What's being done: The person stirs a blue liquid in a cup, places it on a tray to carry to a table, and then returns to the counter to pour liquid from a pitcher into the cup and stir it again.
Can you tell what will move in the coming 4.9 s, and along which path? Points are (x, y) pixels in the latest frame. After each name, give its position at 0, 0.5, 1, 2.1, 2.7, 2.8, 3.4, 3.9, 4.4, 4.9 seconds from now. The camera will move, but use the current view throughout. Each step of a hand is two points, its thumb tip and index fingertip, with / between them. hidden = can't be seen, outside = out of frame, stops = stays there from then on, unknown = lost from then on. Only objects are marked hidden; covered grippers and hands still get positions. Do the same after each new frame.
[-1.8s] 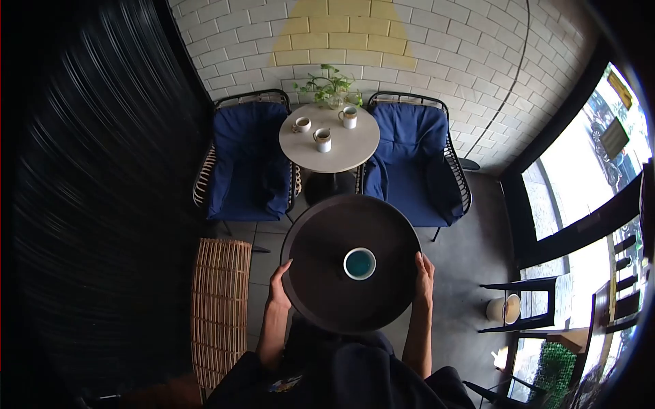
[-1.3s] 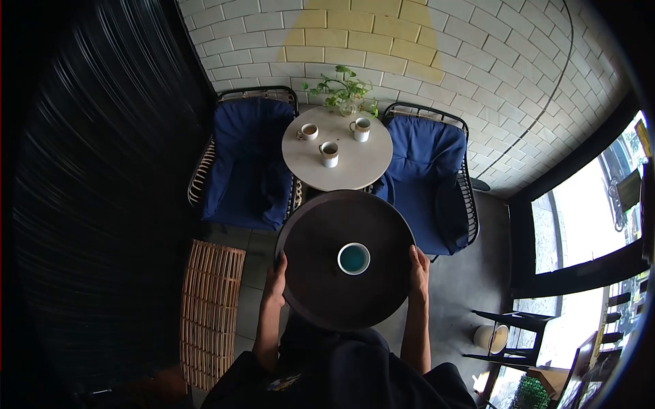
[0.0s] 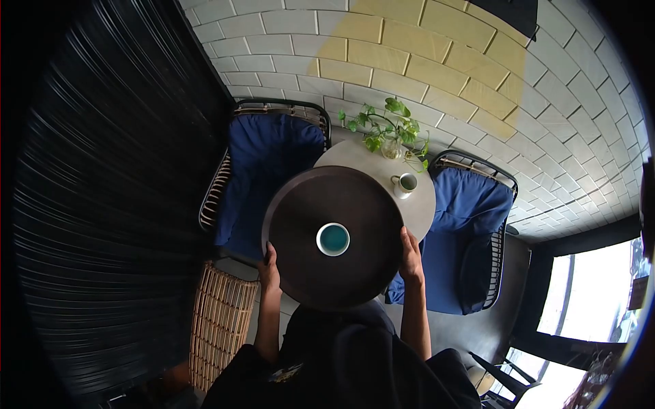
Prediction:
round dark brown serving tray: (334, 237) (314, 224) (298, 226) (450, 365) outside outside outside outside stops
green cup with white interior: (333, 239) (307, 224) (289, 227) (451, 365) outside outside outside outside outside outside
left hand: (267, 243)/(264, 246) (253, 240)/(258, 245) (240, 250)/(247, 251) (447, 327)/(432, 322) outside outside outside outside outside outside
right hand: (404, 229)/(394, 226) (411, 218)/(397, 222) (395, 215)/(383, 220) (463, 397)/(457, 395) outside outside outside outside unknown

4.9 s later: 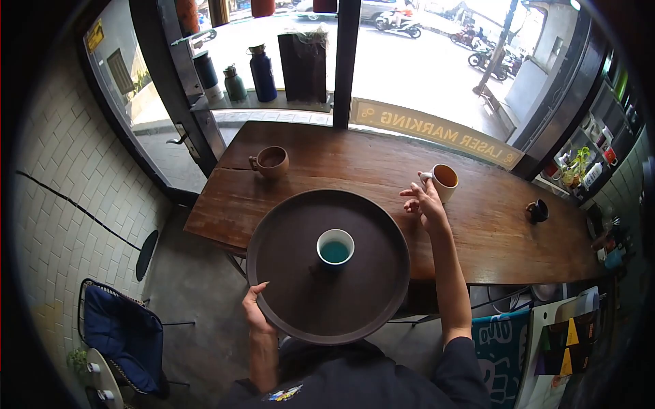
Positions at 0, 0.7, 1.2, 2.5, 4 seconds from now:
round dark brown serving tray: (327, 266) (340, 260) (360, 257) (367, 255) (368, 254)
green cup with white interior: (335, 248) (345, 240) (367, 235) (417, 212) (452, 188)
white mug of tea: (441, 182) (462, 202) (504, 228) stops
left hand: (258, 284)/(270, 277) (270, 278)/(284, 271) (300, 289)/(313, 285) (311, 287)/(325, 282) (303, 276)/(321, 269)
right hand: (413, 183)/(420, 175) (477, 209)/(471, 215) (513, 236)/(505, 244) (406, 224)/(421, 198) (512, 236)/(514, 244)

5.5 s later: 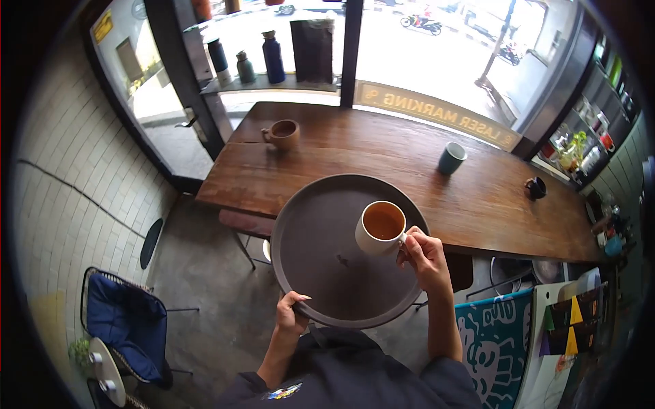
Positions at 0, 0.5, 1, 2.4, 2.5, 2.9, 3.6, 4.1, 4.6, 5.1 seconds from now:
round dark brown serving tray: (350, 251) (268, 306) (235, 336) (264, 316) (265, 318) (269, 319) (275, 317) (265, 315) (248, 324) (260, 402)
white mug of tea: (381, 228) (247, 305) (206, 327) (287, 251) (289, 249) (282, 245) (274, 242) (258, 252) (202, 316) outside
left hand: (292, 295)/(296, 299) (239, 360)/(241, 365) (236, 385)/(240, 389) (261, 338)/(262, 343) (260, 340)/(261, 345) (263, 348)/(263, 349) (267, 346)/(269, 344) (260, 343)/(261, 342) (255, 363)/(256, 359) outside
right hand: (409, 236)/(402, 254) (285, 300)/(288, 307) (229, 322)/(241, 333) (293, 245)/(302, 248) (294, 244)/(304, 245) (288, 244)/(299, 239) (290, 246)/(292, 244) (275, 245)/(279, 251) (222, 310)/(232, 316) (247, 403)/(255, 401)

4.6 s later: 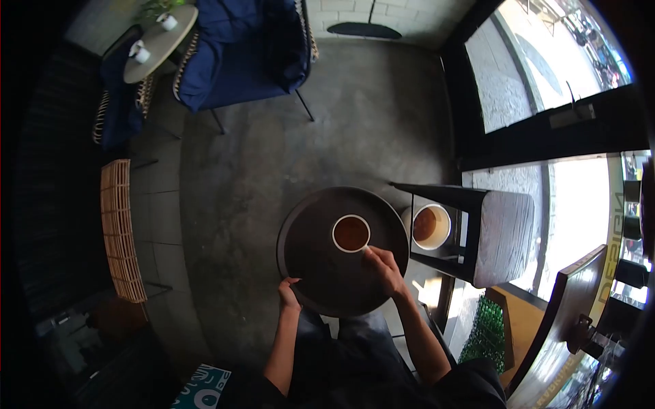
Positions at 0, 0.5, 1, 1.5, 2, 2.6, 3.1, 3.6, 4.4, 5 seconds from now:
round dark brown serving tray: (343, 252) (242, 313) (206, 353) (169, 380) (148, 380) (129, 387) (129, 394) (138, 406) outside outside
white mug of tea: (351, 234) (224, 332) (201, 352) (167, 380) (146, 380) (127, 386) (129, 395) (139, 407) outside outside
left hand: (292, 279)/(297, 277) (235, 357)/(236, 348) (241, 391)/(236, 385) (208, 404)/(203, 398) (177, 403)/(173, 397) (148, 407)/(147, 402) outside/(147, 408) outside outside outside
right hand: (368, 249)/(360, 261) (242, 339)/(249, 334) (160, 362)/(159, 360) (138, 359)/(141, 354) (124, 360)/(125, 355) (109, 368)/(111, 364) (113, 379)/(113, 376) (123, 396)/(123, 393) outside outside

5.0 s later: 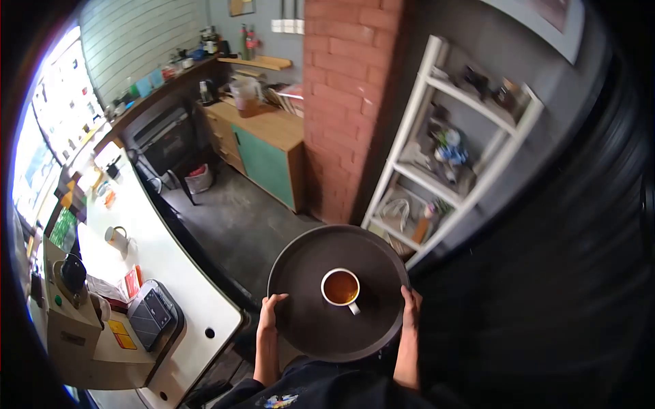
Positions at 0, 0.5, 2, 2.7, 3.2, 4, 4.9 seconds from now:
round dark brown serving tray: (339, 293) (310, 181) (254, 113) (265, 102) (265, 106) (242, 108) hidden
white mug of tea: (341, 287) (311, 213) (267, 137) (275, 130) (273, 123) (202, 131) (126, 211)
left hand: (279, 296)/(287, 296) (260, 236)/(268, 235) (236, 134)/(241, 148) (249, 129)/(248, 142) (251, 133)/(247, 144) (186, 153)/(188, 158) (132, 207)/(125, 221)
right hand: (404, 286)/(402, 297) (361, 189)/(357, 198) (295, 138)/(296, 142) (292, 131)/(294, 128) (275, 124)/(274, 128) (206, 129)/(209, 134) (128, 201)/(135, 199)

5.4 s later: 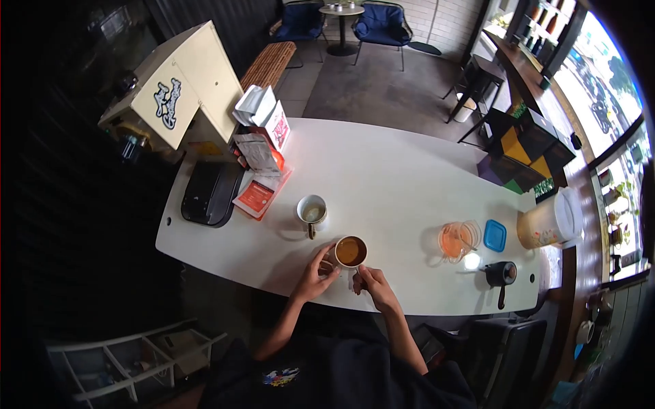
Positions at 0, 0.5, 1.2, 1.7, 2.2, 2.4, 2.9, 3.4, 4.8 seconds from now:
white mug of tea: (349, 253) (325, 256) (297, 258) (278, 231) (287, 218) (288, 218) (304, 222) (310, 223) (310, 223)
pale mug with gold handle: (312, 213) (312, 213) (312, 213) (312, 213) (316, 212) (318, 212) (343, 226) (375, 240) (419, 239)
left hand: (339, 270)/(334, 244) (328, 276)/(309, 243) (304, 273)/(287, 240) (286, 249)/(271, 215) (291, 237)/(282, 201) (292, 237)/(284, 199) (306, 248)/(306, 194) (375, 262)/(382, 216) (429, 259)/(425, 227)
right hand: (362, 263)/(360, 282) (334, 265)/(335, 287) (301, 269)/(307, 288) (310, 249)/(312, 249) (311, 234)/(308, 237) (316, 234)/(313, 240) (355, 247)/(350, 247) (398, 262)/(395, 259) (477, 244)/(476, 250)

